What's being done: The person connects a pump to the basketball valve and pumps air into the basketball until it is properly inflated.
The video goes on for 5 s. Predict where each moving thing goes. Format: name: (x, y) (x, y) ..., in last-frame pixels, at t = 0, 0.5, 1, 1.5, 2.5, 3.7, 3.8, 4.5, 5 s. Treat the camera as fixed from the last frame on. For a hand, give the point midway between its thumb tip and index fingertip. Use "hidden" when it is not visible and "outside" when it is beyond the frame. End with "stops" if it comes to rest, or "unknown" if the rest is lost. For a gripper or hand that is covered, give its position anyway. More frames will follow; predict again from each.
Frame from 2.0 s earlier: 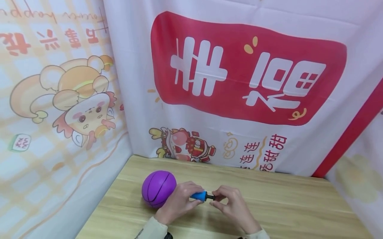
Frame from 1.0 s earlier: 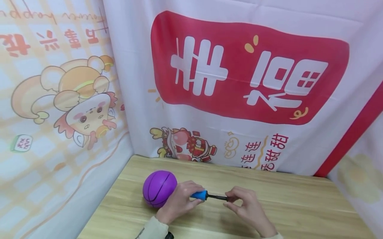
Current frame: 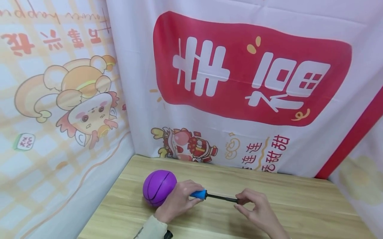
right hand: (230, 202) (220, 199) (208, 198) (230, 204) (208, 197) (220, 201) (214, 200) (216, 203) (233, 205)

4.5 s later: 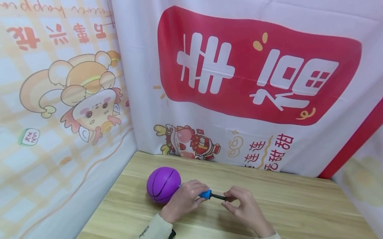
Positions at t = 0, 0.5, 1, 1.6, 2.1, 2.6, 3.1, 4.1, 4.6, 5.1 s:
small purple basketball: (164, 185) (164, 185) (164, 185) (164, 185) (164, 185) (164, 185) (164, 185) (164, 185) (170, 185) (172, 185)
blue hand pump: (198, 192) (196, 190) (196, 189) (196, 189) (196, 187) (198, 189) (199, 190) (198, 190) (205, 191) (208, 192)
right hand: (219, 201) (236, 204) (216, 199) (211, 197) (221, 200) (239, 202) (233, 201) (213, 196) (219, 194) (222, 194)

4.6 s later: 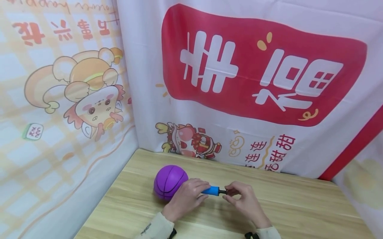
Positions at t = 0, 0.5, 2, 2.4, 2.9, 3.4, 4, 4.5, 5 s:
small purple basketball: (171, 183) (174, 183) (178, 184) (178, 184) (178, 184) (178, 184) (178, 183) (181, 185) (183, 185)
blue hand pump: (205, 190) (209, 191) (210, 195) (210, 196) (210, 196) (209, 194) (209, 194) (213, 196) (216, 198)
left hand: (208, 191) (204, 188) (191, 178) (191, 178) (191, 178) (191, 178) (190, 178) (193, 179) (194, 179)
right hand: (220, 193) (222, 193) (223, 200) (220, 202) (209, 196) (197, 192) (197, 194) (202, 195) (205, 197)

